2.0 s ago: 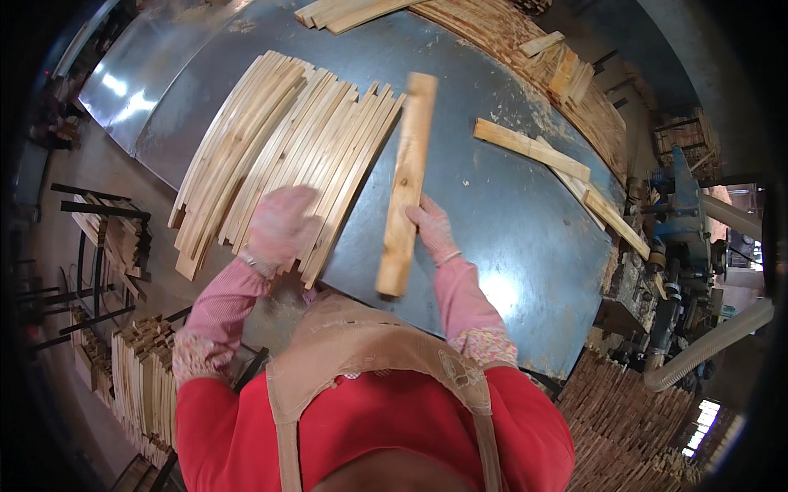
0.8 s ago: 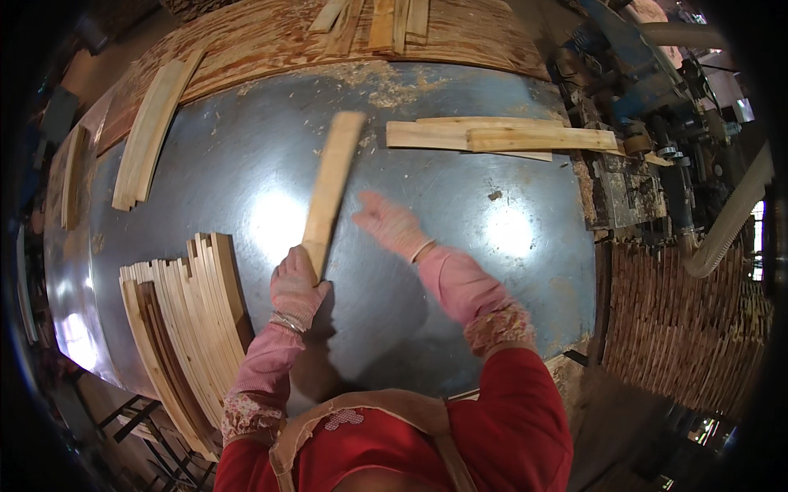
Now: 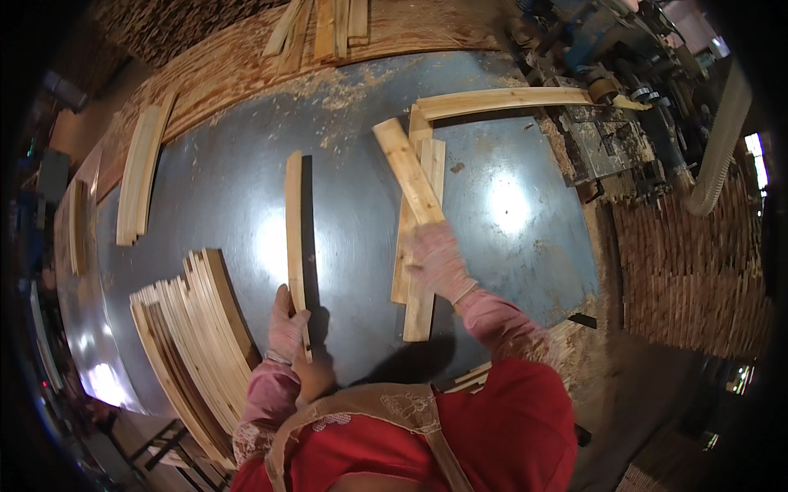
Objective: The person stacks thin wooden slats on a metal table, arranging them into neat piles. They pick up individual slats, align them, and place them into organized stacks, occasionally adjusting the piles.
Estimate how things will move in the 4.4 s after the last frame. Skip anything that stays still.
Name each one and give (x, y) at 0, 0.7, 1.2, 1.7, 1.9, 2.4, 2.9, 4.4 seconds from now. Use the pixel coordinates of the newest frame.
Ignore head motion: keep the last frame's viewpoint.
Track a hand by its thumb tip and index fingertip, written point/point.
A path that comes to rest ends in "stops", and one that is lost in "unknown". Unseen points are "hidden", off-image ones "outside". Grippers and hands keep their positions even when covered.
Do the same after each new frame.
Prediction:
curved wooden slat: (295, 246) (287, 303) (284, 309) (244, 326) (237, 327) (232, 315) (232, 315) hidden
curved wooden slat: (412, 178) (321, 320) (318, 321) (252, 329) (246, 329) (244, 318) (244, 318) hidden
curved wooden slat: (425, 240) (425, 240) (397, 271) (263, 319) (254, 324) (252, 314) (252, 314) hidden
curved wooden slat: (408, 203) (408, 203) (408, 203) (408, 203) (408, 203) (356, 237) (352, 281) (238, 256)
yellowish wooden slat: (505, 100) (505, 100) (505, 100) (505, 100) (505, 100) (341, 170) (318, 173) (341, 193)
pale wooden slat: hidden (516, 106) (516, 106) (516, 106) (516, 106) (516, 106) (516, 106) (472, 111)
left hand: (308, 312)/(292, 288) (286, 321)/(311, 314) (302, 333)/(314, 325) (282, 348)/(254, 334) (276, 356)/(247, 337) (333, 304)/(314, 285) (340, 323)/(333, 314) (352, 281)/(331, 244)
right hand: (409, 259)/(411, 232) (360, 307)/(379, 287) (391, 339)/(393, 321) (306, 392)/(307, 374) (305, 363)/(303, 347) (346, 302)/(350, 281) (352, 211)/(369, 176) (461, 107)/(469, 114)

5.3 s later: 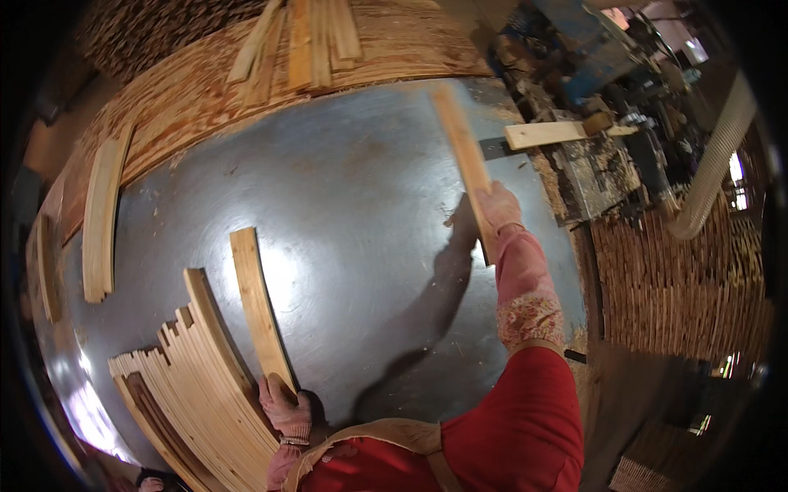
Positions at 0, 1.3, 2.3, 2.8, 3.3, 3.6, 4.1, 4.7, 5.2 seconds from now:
yellowish wooden slat: (261, 317) (254, 314) (254, 314) (254, 314) (270, 319) (275, 316) (291, 343) hidden hidden
pale wooden slat: (468, 170) (416, 171) (375, 235) (298, 358) (318, 368) (318, 368) (318, 368) hidden hidden
knotty wooden slat: (550, 133) (529, 273) (483, 168) (392, 306) (320, 370) (320, 370) (320, 370) hidden hidden
pale wooden slat: hidden (525, 136) (452, 171) (387, 301) (299, 355) (301, 336) (361, 304) (281, 369) hidden
left hand: (297, 395)/(269, 376) (377, 241)/(361, 210) (349, 328)/(322, 298) (320, 402)/(304, 401) (326, 410)/(298, 397) (323, 408)/(296, 393) (340, 428)/(316, 409) (307, 480)/(284, 477) (279, 480)/(270, 477)
right hand: (473, 190)/(484, 194) (512, 296)/(509, 297) (480, 159)/(483, 163) (398, 324)/(397, 310) (341, 376)/(327, 344) (331, 322)/(299, 295) (353, 324)/(370, 303) (281, 397)/(285, 364) (283, 385)/(287, 356)

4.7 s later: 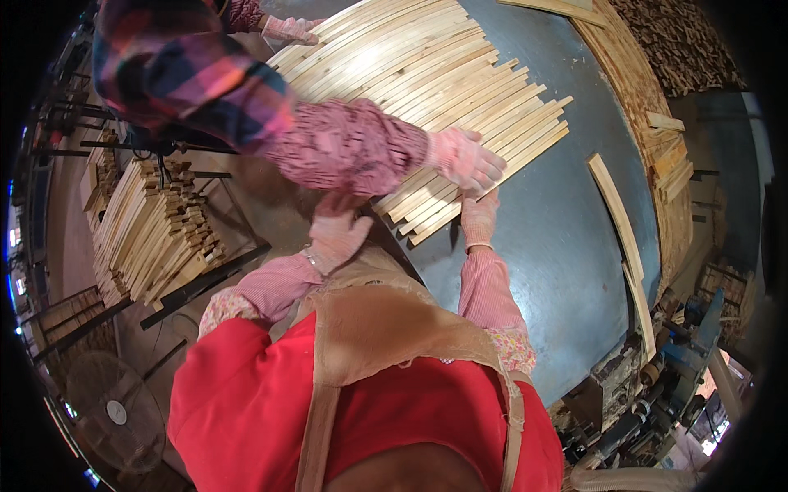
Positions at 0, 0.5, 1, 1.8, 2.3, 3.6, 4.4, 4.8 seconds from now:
curved wooden slat: (617, 215) (617, 215) (617, 215) (659, 198) (593, 204) (574, 199) (549, 161) (536, 161)
curved wooden slat: (642, 307) (642, 307) (642, 307) (642, 307) (680, 291) (591, 212) (574, 174) (565, 171)
curved wooden slat: hidden hidden (640, 330) (640, 330) (640, 330) (595, 217) (562, 172) (553, 170)
split wooden slat: hidden hidden hidden hidden hidden (650, 314) (635, 239) (603, 212)
left hand: (368, 222)/(363, 192) (334, 183)/(319, 168) (253, 118)/(237, 115) (491, 198)/(490, 191) (519, 172)/(514, 182) (522, 182)/(516, 213) (510, 155)/(508, 182) (509, 153)/(507, 182)
right hand: (466, 183)/(489, 184) (484, 186)/(491, 183) (369, 172)/(385, 157) (605, 191)/(617, 178) (610, 243)/(621, 231) (568, 211)/(560, 212) (627, 228)/(623, 234) (590, 229)/(597, 237)

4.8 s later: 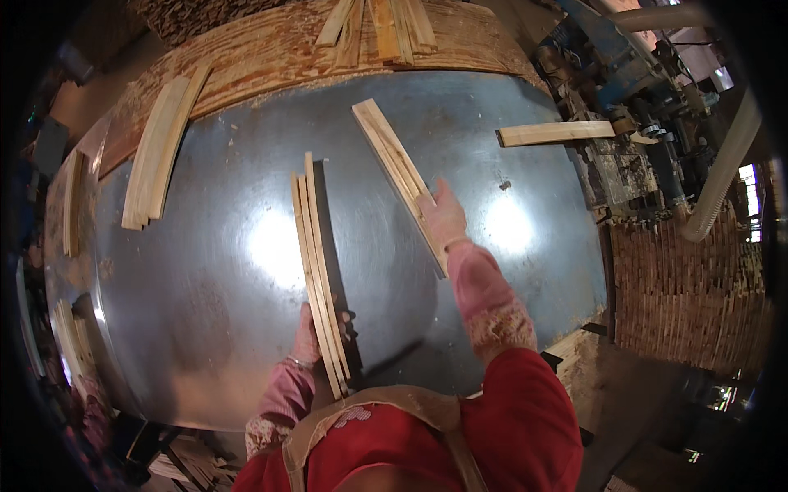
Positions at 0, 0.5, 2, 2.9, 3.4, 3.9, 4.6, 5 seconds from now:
curved wooden slat: (311, 289) (310, 285) (273, 291) (136, 337) (121, 317) stops
curved wooden slat: (319, 289) (323, 284) (286, 291) (141, 340) (127, 320) stops
curved wooden slat: (325, 271) (330, 266) (301, 279) (150, 335) (157, 343) stops
split wooden slat: (403, 184) (391, 149) hidden hidden hidden hidden hidden hidden
bundle of wooden slats: (160, 148) (160, 148) (160, 148) (160, 148) (160, 148) (168, 149) (171, 134) (161, 136)
left hand: (303, 299)/(336, 297) (309, 298)/(342, 299) (305, 361)/(281, 345) (173, 392)/(159, 383) (163, 312)/(141, 295) (154, 196)/(139, 188) (171, 196)/(162, 180) (163, 196)/(151, 174)
right hand: (421, 199)/(436, 183) (418, 235)/(430, 216) (396, 321)/(402, 296) (347, 331)/(361, 315) (331, 348)/(345, 330) (289, 306)/(294, 280) (180, 194)/(191, 179) (182, 217)/(185, 191)

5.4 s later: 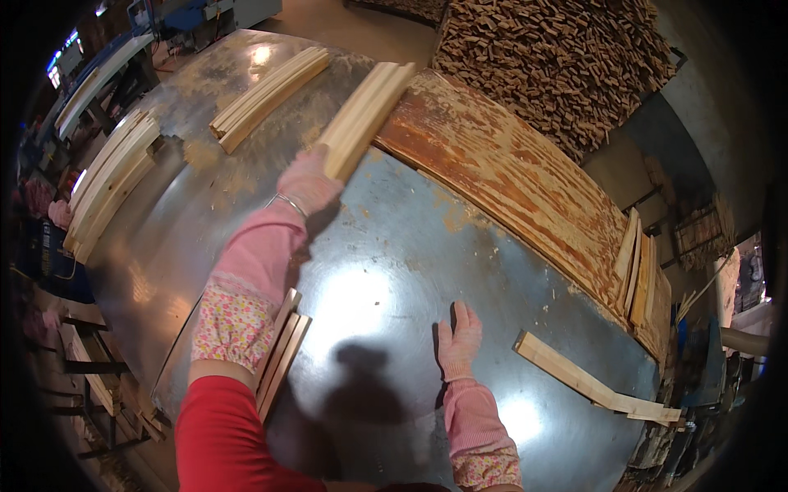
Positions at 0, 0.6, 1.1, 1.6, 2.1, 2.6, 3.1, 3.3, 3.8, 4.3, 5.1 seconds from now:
curved wooden slat: (273, 344) (273, 344) (273, 344) (273, 344) (273, 344) (273, 344) (290, 390) (322, 412) (363, 388) (393, 407) (386, 408)
curved wooden slat: (278, 362) (278, 362) (278, 362) (278, 362) (278, 362) (278, 362) (296, 400) (327, 421) (367, 397) (397, 418) (392, 420)
curved wooden slat: (287, 364) (287, 364) (287, 364) (287, 364) (287, 364) (287, 364) (306, 394) (332, 416) (369, 394) (399, 416) (395, 420)
curved wooden slat: (564, 369) (564, 369) (550, 365) (451, 270) (511, 309) (473, 388) (368, 402) (335, 389) (358, 380) (390, 394) (376, 395)
curved wooden slat: (634, 406) (634, 406) (634, 406) (634, 406) (634, 406) (634, 406) (634, 406) (634, 406) (570, 394) (503, 449) (463, 447)
bundle of wooden slats: (361, 121) (273, 104) (278, 114) stops
left hand: (337, 183)/(325, 150) (244, 152)/(237, 142) (298, 338)/(310, 303) (367, 447)/(370, 425) (365, 442)/(367, 423) (368, 438)/(365, 418) (293, 442)/(271, 411) (325, 467)/(299, 435) (340, 459)/(322, 424) (372, 463)/(361, 429) (388, 469)/(368, 435)
right hand: (438, 323)/(460, 302) (425, 333)/(447, 310) (517, 362)/(528, 332) (460, 311)/(481, 290) (515, 337)/(520, 338) (479, 427)/(482, 414) (354, 457)/(369, 436) (325, 473)/(337, 443) (528, 382)/(533, 364) (464, 470)/(485, 450) (455, 433)/(475, 417)

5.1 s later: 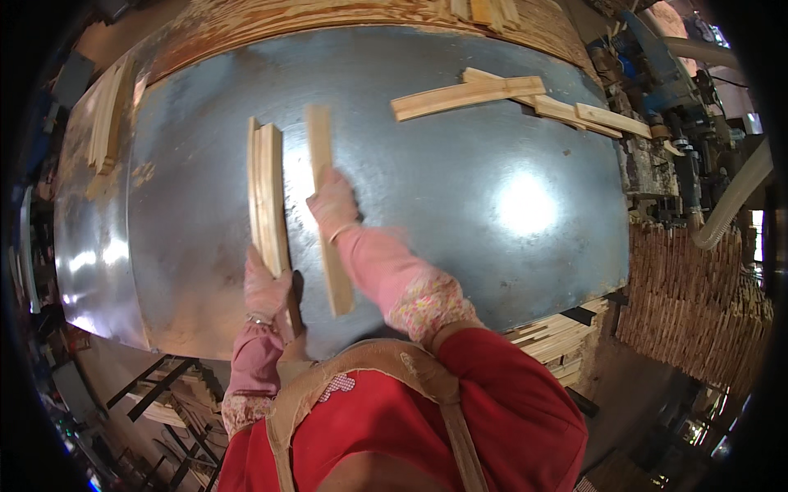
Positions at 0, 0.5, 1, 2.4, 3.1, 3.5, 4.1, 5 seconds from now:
curved wooden slat: (275, 221) (255, 233) (255, 233) (255, 233) hidden hidden hidden hidden
curved wooden slat: (327, 209) (284, 221) (284, 218) hidden hidden hidden hidden hidden
curved wooden slat: (468, 97) (479, 94) (426, 110) (302, 260) hidden hidden hidden hidden
curved wooden slat: (511, 91) (511, 91) (511, 91) (441, 205) (296, 229) (293, 237) stops
curved wooden slat: hidden hidden hidden (552, 126) (552, 126) (544, 121) (397, 232) (308, 251)
curved wooden slat: hidden hidden hidden (501, 148) (501, 148) (501, 148) (501, 148) (382, 230)
left hand: (287, 270)/(250, 245) (307, 249)/(269, 222) (396, 191)/(378, 161) (412, 262)/(402, 253) (307, 314)/(262, 295) (303, 317)/(260, 299) (312, 309)/(264, 291) (367, 291)/(338, 269)
right hand: (314, 200)/(327, 177) (469, 104)/(487, 114) (465, 119)/(470, 100) (462, 208)/(471, 185) (524, 127)/(525, 134) (526, 119)/(525, 125) (361, 287)/(362, 281) (416, 268)/(409, 256)

